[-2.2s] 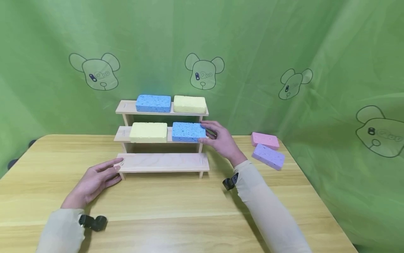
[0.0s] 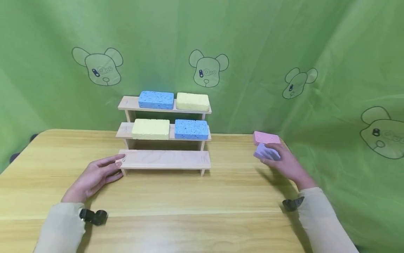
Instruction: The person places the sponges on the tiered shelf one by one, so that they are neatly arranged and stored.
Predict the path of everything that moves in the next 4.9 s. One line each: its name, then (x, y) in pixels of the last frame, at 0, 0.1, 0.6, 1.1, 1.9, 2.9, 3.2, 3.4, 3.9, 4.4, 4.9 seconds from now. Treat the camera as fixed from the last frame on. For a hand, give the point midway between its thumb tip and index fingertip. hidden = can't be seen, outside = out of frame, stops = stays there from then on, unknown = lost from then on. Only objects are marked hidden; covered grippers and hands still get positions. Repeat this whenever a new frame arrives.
purple sponge: (268, 154) (268, 154) (268, 154) (271, 156) (265, 157) (250, 155) (246, 156) (243, 157) (239, 159) (229, 160) (219, 160)
right hand: (272, 151) (275, 152) (284, 157) (286, 159) (282, 158) (268, 155) (266, 156) (264, 157) (259, 158) (250, 159) (241, 159)

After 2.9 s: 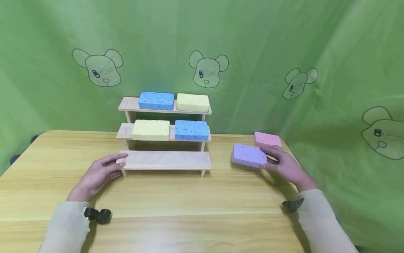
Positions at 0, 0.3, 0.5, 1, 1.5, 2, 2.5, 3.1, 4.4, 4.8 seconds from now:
purple sponge: (249, 156) (246, 156) (244, 157) (240, 159) (230, 160) (220, 160) (211, 160) (199, 160) (171, 162) (161, 160)
right hand: (269, 156) (266, 156) (264, 157) (260, 159) (251, 160) (242, 160) (233, 159) (221, 160) (193, 162) (184, 159)

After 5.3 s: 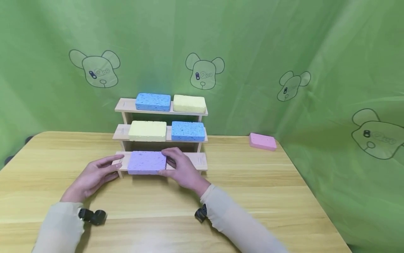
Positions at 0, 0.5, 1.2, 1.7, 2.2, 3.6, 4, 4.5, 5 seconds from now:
right hand: (170, 161) (168, 157) (176, 155) (187, 156) (200, 155) (242, 147) (254, 145) (266, 142) (275, 138)

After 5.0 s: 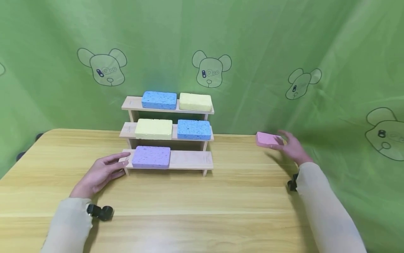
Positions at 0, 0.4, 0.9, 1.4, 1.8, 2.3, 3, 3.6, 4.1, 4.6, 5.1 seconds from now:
pink sponge: (270, 140) (270, 140) (269, 140) (268, 144) (268, 144) (264, 147) (262, 151) (256, 155) (250, 160) (243, 161) (231, 163)
right hand: (283, 137) (286, 140) (285, 143) (284, 146) (284, 146) (282, 149) (279, 153) (274, 158) (268, 161) (261, 163) (250, 163)

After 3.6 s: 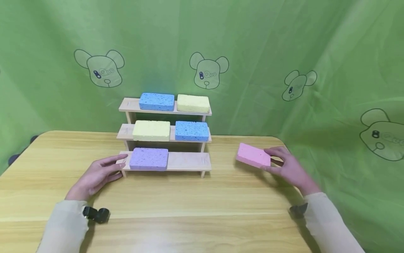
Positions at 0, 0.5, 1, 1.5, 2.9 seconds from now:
pink sponge: (254, 156) (248, 160) (240, 162) (229, 163) (196, 159)
right hand: (271, 158) (266, 162) (259, 163) (248, 164) (216, 160)

